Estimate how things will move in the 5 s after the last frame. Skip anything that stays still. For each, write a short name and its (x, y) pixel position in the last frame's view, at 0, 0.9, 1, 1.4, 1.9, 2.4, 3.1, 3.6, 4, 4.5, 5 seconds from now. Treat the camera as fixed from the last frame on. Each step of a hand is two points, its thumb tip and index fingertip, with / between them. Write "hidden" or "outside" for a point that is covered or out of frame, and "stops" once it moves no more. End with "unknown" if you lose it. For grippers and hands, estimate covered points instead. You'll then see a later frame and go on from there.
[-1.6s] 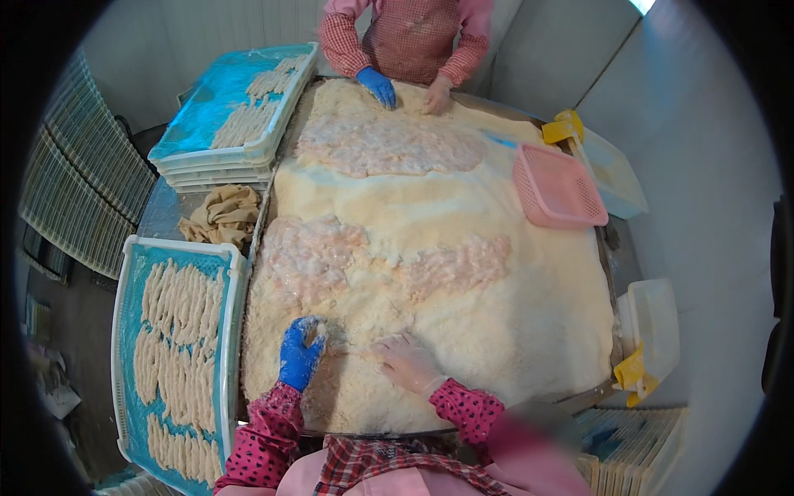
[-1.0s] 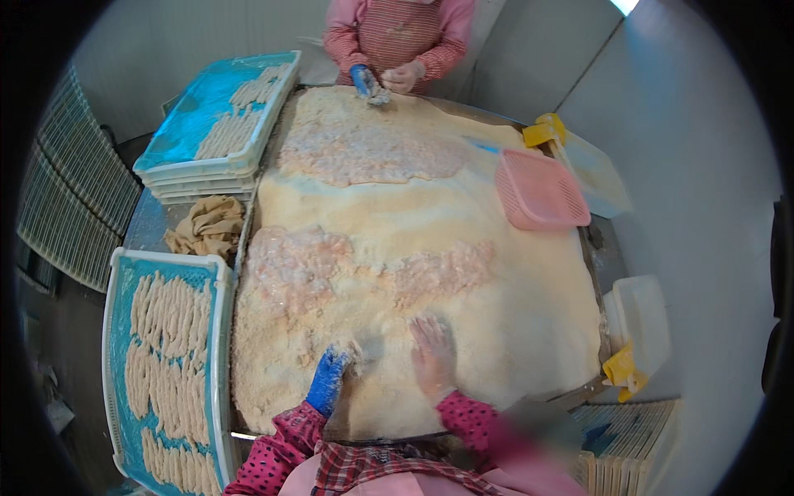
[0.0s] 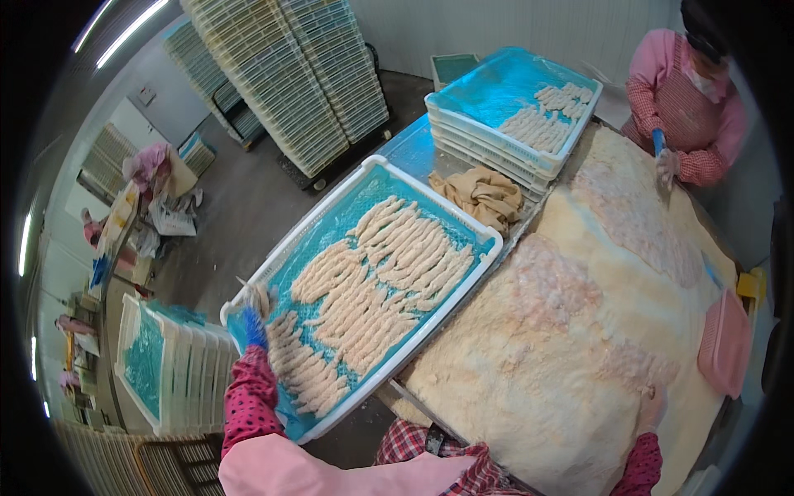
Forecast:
breaded chicken strip: (648, 387) (587, 414) (552, 405) (552, 396) (529, 383) (531, 384) (543, 403) (515, 391) (307, 285) hidden hidden
breaded chicken strip: hidden hidden hidden hidden hidden hidden hidden hidden hidden (555, 393) (566, 417)
left hand: (250, 297)/(255, 293) (544, 416)/(557, 407) (533, 405)/(545, 397) (509, 391)/(522, 381) (518, 388)/(528, 381) (532, 365)/(545, 366) (541, 382)/(562, 361) (520, 361)/(538, 370) (292, 273)/(306, 265) (343, 292)/(341, 272) (537, 413)/(554, 410)
right hand: (651, 398)/(653, 392) (581, 434)/(599, 419) (561, 431)/(579, 411) (570, 417)/(577, 402) (574, 417)/(580, 405) (560, 410)/(565, 399) (536, 397)/(548, 371) (580, 380)/(598, 361) (614, 388)/(618, 383) (572, 411)/(576, 406) (599, 439)/(608, 430)

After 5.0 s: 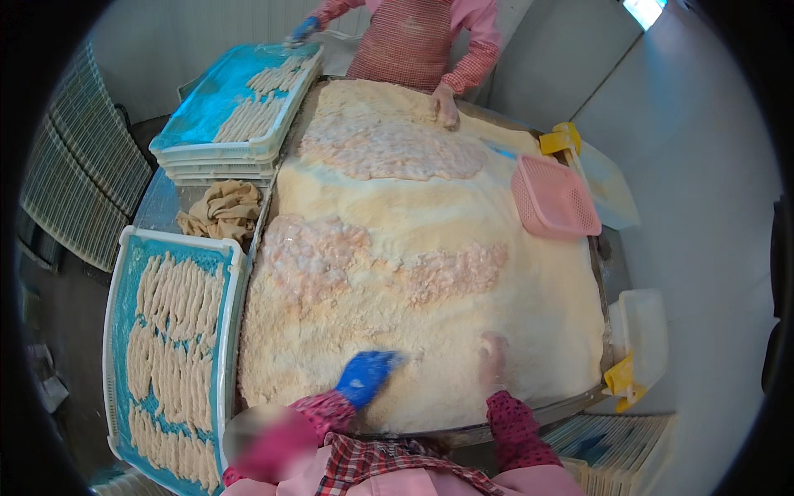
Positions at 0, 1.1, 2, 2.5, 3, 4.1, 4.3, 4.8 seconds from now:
breaded chicken strip: (416, 357) (366, 355) hidden hidden hidden hidden hidden hidden
breaded chicken strip: hidden hidden hidden (449, 347) (348, 360) (312, 382) (317, 385) (132, 369)
left hand: (386, 371)/(399, 358) (343, 341)/(361, 334) (128, 372)/(122, 360) (402, 373)/(414, 354) (338, 375)/(336, 357) (302, 358)/(318, 356) (295, 361)/(315, 356) (115, 352)/(118, 347)
right hand: (471, 351)/(471, 339) (382, 334)/(390, 298) (411, 345)/(410, 334) (447, 324)/(455, 314) (404, 352)/(402, 335) (369, 362)/(372, 339) (369, 350)/(366, 331) (387, 334)/(384, 324)

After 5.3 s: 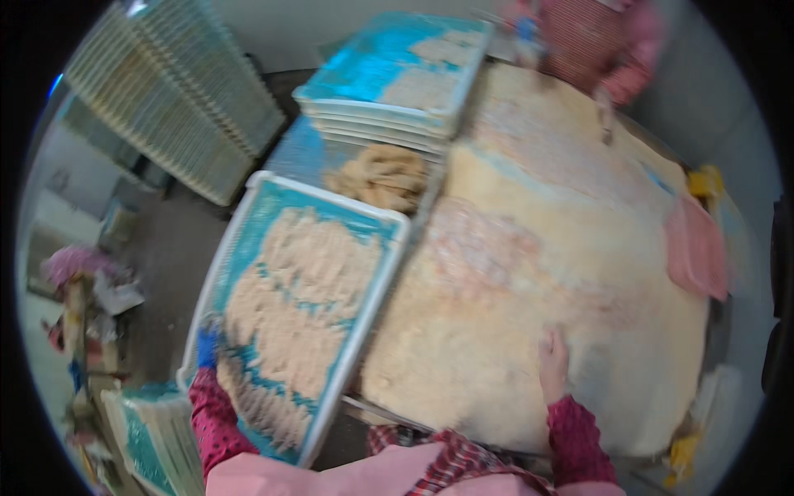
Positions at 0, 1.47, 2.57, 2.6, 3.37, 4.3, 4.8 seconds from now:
breaded chicken strip: (550, 335) (505, 376) (205, 351) (212, 348) hidden hidden hidden
breaded chicken strip: hidden hidden (620, 306) (623, 307) (570, 324) (525, 351) (533, 345)
left hand: (212, 330)/(209, 322) (506, 364)/(518, 344) (191, 342)/(199, 339) (195, 341)/(201, 340) (550, 362)/(560, 354) (510, 360)/(515, 347) (529, 380)/(532, 350)
right hand: (532, 343)/(529, 335) (520, 362)/(529, 330) (612, 310)/(614, 304) (614, 310)/(617, 305) (565, 380)/(583, 363) (541, 362)/(552, 338) (575, 381)/(590, 337)

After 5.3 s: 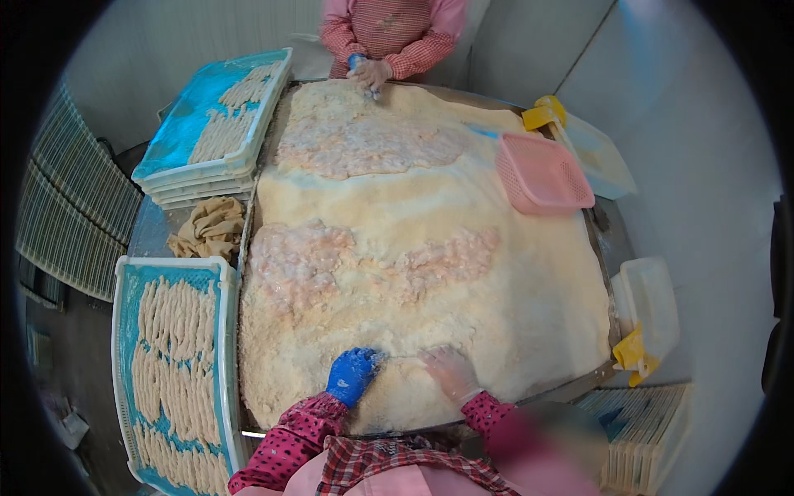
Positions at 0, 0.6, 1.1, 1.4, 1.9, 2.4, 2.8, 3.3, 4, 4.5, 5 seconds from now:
breaded chicken strip: (399, 357) (373, 354) (358, 383) (251, 366) (137, 372) hidden hidden hidden hidden hidden hidden
breaded chicken strip: hidden hidden hidden hidden hidden hidden (416, 367) (369, 363) (386, 364) (347, 359) (372, 375)
left hand: (378, 369)/(381, 358) (363, 353)/(376, 350) (348, 370)/(364, 363) (223, 355)/(239, 336) (133, 372)/(130, 362) (143, 412)/(140, 407) (366, 391)/(370, 370) (348, 368)/(348, 358) (373, 390)/(377, 369) (326, 347)/(345, 329) (369, 357)/(366, 328)
right hand: (425, 367)/(422, 350) (416, 352)/(415, 325) (409, 359)/(408, 343) (372, 341)/(359, 329) (358, 327)/(348, 317) (406, 342)/(403, 334) (437, 367)/(433, 352) (422, 351)/(415, 335) (407, 365)/(401, 350) (370, 387)/(362, 373) (365, 368)/(353, 339)

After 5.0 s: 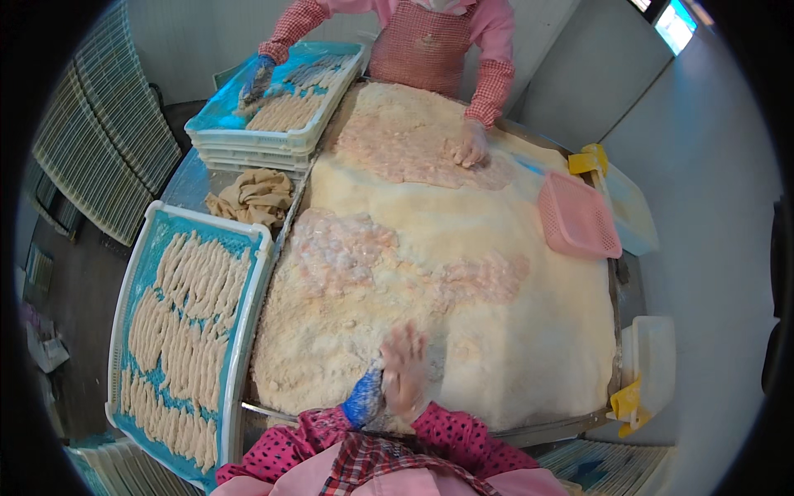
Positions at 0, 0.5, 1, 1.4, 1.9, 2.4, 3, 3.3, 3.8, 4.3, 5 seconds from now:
breaded chicken strip: (388, 374) (307, 364) (321, 365) (362, 352) (371, 356) (345, 357) (368, 348) (301, 341) (160, 260) hidden hidden
breaded chicken strip: hidden hidden hidden hidden hidden hidden hidden hidden (474, 291) (481, 302) (443, 354)
left hand: (390, 357)/(390, 329) (289, 343)/(305, 338) (308, 342)/(328, 334) (346, 333)/(360, 315) (360, 359)/(363, 323) (347, 338)/(359, 321) (367, 341)/(383, 326) (285, 311)/(302, 305) (157, 247)/(157, 239) (153, 284)/(145, 268) (414, 365)/(431, 344)
right hand: (385, 366)/(378, 336) (343, 367)/(339, 346) (431, 356)/(425, 345) (379, 376)/(373, 362) (369, 409)/(375, 338) (390, 363)/(404, 321) (366, 373)/(392, 316) (470, 292)/(464, 284) (475, 297)/(473, 291) (475, 307)/(474, 294) (457, 359)/(458, 353)

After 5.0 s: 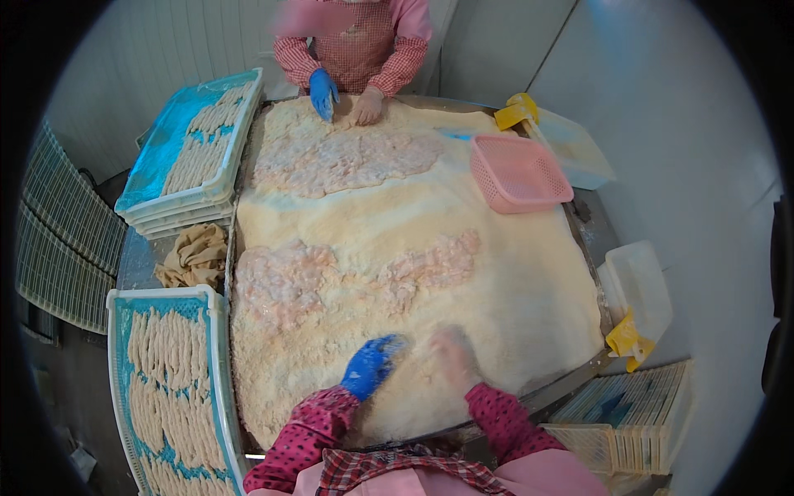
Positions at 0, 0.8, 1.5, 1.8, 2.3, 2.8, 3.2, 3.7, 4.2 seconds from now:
breaded chicken strip: (419, 351) (300, 359) (366, 353) (325, 366) (337, 369) (346, 378) (324, 376) (314, 389) (332, 381)
left hand: (393, 370)/(403, 345) (308, 364)/(309, 349) (348, 365)/(356, 353) (316, 357)/(324, 350) (325, 371)/(329, 350) (339, 397)/(321, 361) (298, 361)/(323, 350) (293, 366)/(318, 357) (315, 362)/(332, 347)
right hand: (435, 351)/(433, 346) (398, 371)/(391, 366) (400, 352)/(398, 343) (373, 380)/(373, 371) (351, 393)/(342, 373) (337, 394)/(319, 364) (375, 354)/(377, 337) (413, 351)/(407, 345) (402, 367)/(397, 357)

